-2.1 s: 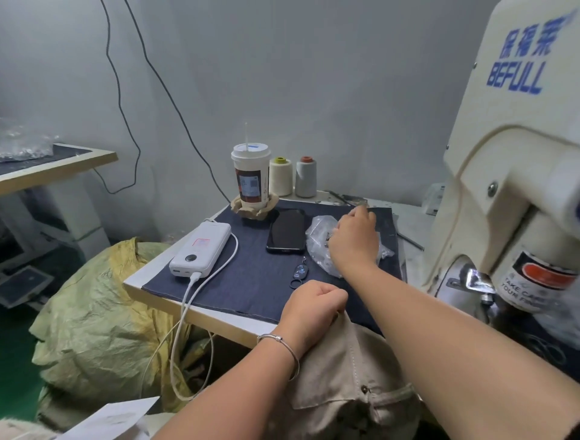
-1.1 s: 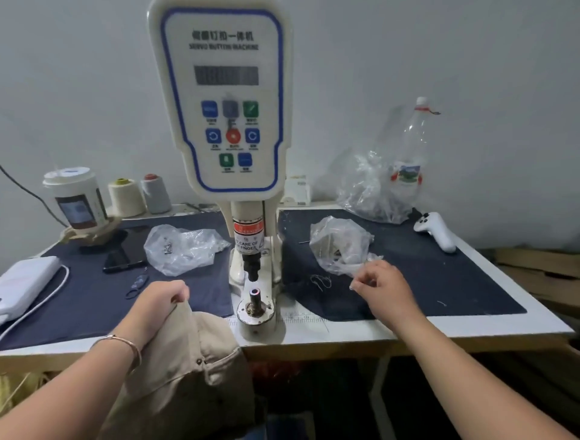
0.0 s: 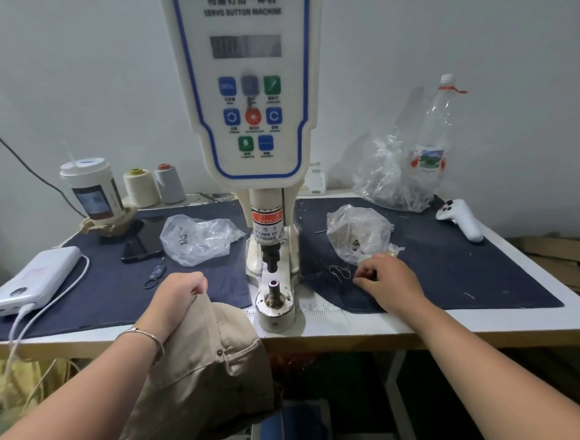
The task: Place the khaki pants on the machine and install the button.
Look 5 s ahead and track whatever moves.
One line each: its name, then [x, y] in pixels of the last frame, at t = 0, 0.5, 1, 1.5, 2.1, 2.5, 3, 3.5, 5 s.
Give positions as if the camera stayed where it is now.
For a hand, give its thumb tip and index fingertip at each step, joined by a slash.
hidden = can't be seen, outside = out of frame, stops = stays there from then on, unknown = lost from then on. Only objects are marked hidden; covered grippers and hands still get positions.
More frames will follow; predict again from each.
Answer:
khaki pants: [208, 372] [208, 376] [207, 373] [195, 379] [280, 419] [288, 397] [287, 358] [289, 361] [287, 365]
left hand: [194, 300]/[194, 294] [194, 298]/[190, 295] [196, 298]/[191, 295] [196, 297]/[189, 294] [255, 309]/[245, 325] [250, 310]/[239, 320] [255, 287]/[245, 295] [248, 290]/[242, 298] [250, 292]/[241, 300]
right hand: [353, 277]/[354, 280] [280, 277]/[284, 278] [274, 279]/[279, 278] [286, 280]/[286, 280] [277, 363]/[292, 375] [315, 316]/[311, 318] [307, 283]/[311, 289] stops

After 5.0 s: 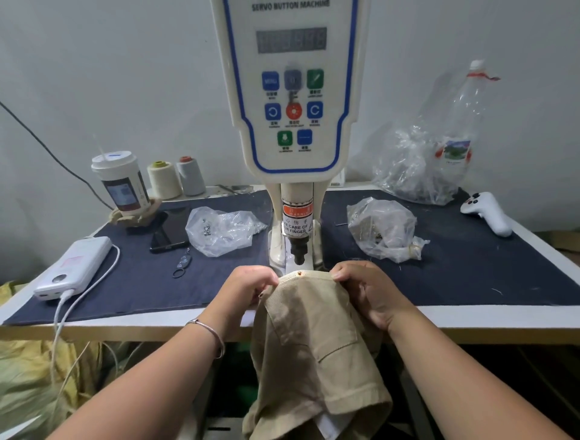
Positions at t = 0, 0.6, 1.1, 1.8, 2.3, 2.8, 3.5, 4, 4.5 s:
khaki pants: [313, 354] [316, 372] outside outside outside outside outside outside outside
left hand: [274, 283]/[266, 290] [280, 293]/[274, 301] [354, 336]/[348, 344] [302, 371]/[286, 392] [303, 355]/[290, 385] [317, 343]/[333, 313] [341, 359]/[330, 363] [371, 350]/[371, 365] outside
right hand: [334, 279]/[337, 284] [346, 286]/[345, 293] [375, 357]/[350, 331] [362, 357]/[356, 363] [364, 363]/[357, 360] [356, 385]/[358, 366] [544, 272]/[539, 270] [378, 393]/[351, 355] [461, 432]/[372, 374]

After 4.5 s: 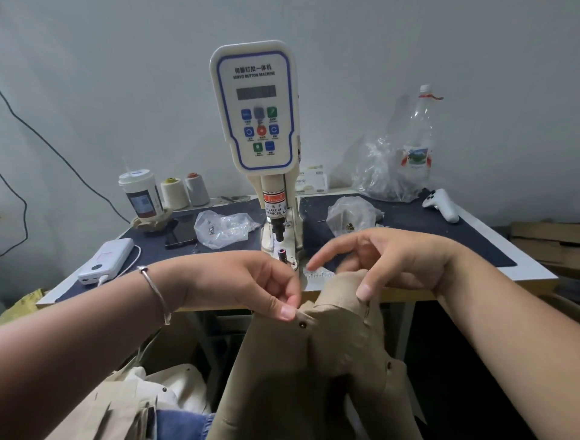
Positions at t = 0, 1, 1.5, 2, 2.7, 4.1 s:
khaki pants: [317, 367] [332, 349] [307, 344] [313, 347] [292, 340] [317, 327]
left hand: [292, 320]/[291, 315] [241, 304]/[268, 303] [249, 298]/[264, 303] [226, 315]/[239, 319] [227, 284]/[234, 280] [300, 294]/[311, 288]
right hand: [357, 303]/[310, 279] [385, 275]/[349, 277] [361, 275]/[335, 274] [353, 265]/[334, 280] [345, 264]/[326, 270] [329, 266]/[311, 268]

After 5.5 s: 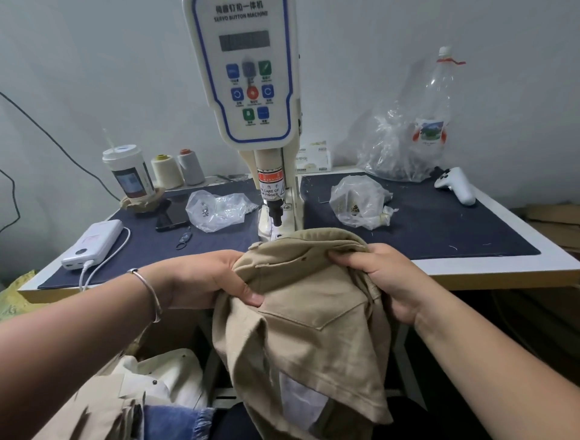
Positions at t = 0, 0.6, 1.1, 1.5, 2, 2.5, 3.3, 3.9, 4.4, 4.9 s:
khaki pants: [308, 322] [295, 322] [308, 331] [314, 323] [262, 316] [234, 294] [238, 291] [242, 282] [245, 276] [245, 270]
left hand: [257, 308]/[285, 292] [255, 273]/[276, 284] [262, 316]/[290, 300] [246, 299]/[272, 289] [248, 254]/[255, 264] [237, 239]/[238, 249] [230, 242]/[232, 248] [231, 240]/[235, 247] [230, 240]/[230, 245] [234, 244]/[229, 248]
right hand: [327, 258]/[320, 261] [341, 265]/[312, 266] [335, 260]/[318, 263] [339, 254]/[327, 252] [347, 236]/[347, 238] [355, 213]/[354, 212] [357, 211]/[362, 217] [359, 210]/[362, 213] [368, 207]/[362, 207] [335, 216]/[334, 217]

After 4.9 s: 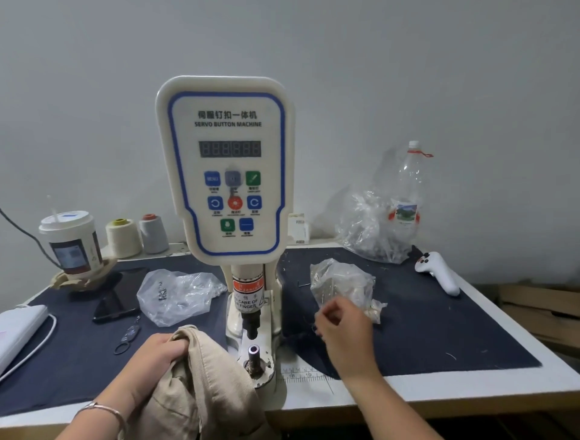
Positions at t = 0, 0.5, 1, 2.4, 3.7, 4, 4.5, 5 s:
khaki pants: [204, 390] [205, 403] [204, 409] [153, 431] [157, 423] [155, 426] [160, 427] [160, 429]
small metal button cap: [317, 315] [267, 336] [255, 334] hidden hidden hidden hidden hidden
left hand: [194, 349]/[185, 359] [190, 348]/[181, 356] [195, 346]/[188, 358] [180, 355]/[157, 372] [174, 342]/[177, 359] [176, 342]/[175, 362] [179, 346]/[171, 366] [177, 347]/[167, 368]
right hand: [319, 316]/[318, 319] [269, 341]/[266, 338] [258, 339]/[255, 330] [171, 307]/[162, 303] [164, 300]/[161, 294] [167, 297]/[161, 292] [161, 300]/[155, 301] [160, 298]/[155, 303]

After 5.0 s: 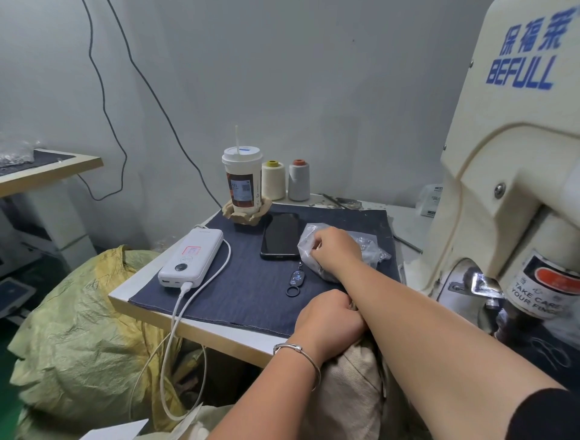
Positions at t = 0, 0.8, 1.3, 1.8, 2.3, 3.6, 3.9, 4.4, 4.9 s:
khaki pants: [349, 395] [348, 394] [357, 402] [365, 408] [366, 412] outside outside outside outside
small metal rivet back: hidden hidden [340, 231] [544, 420] [491, 351] [552, 397] stops
left hand: [363, 313]/[351, 331] [364, 314]/[354, 332] [370, 316]/[357, 335] [370, 314]/[355, 324] [366, 319]/[355, 333] [474, 428]/[464, 411] outside outside outside
right hand: [322, 249]/[314, 253] [322, 256]/[326, 251] [345, 229]/[343, 237] [529, 412]/[536, 420] [486, 342]/[497, 343] outside/[570, 430] outside outside outside

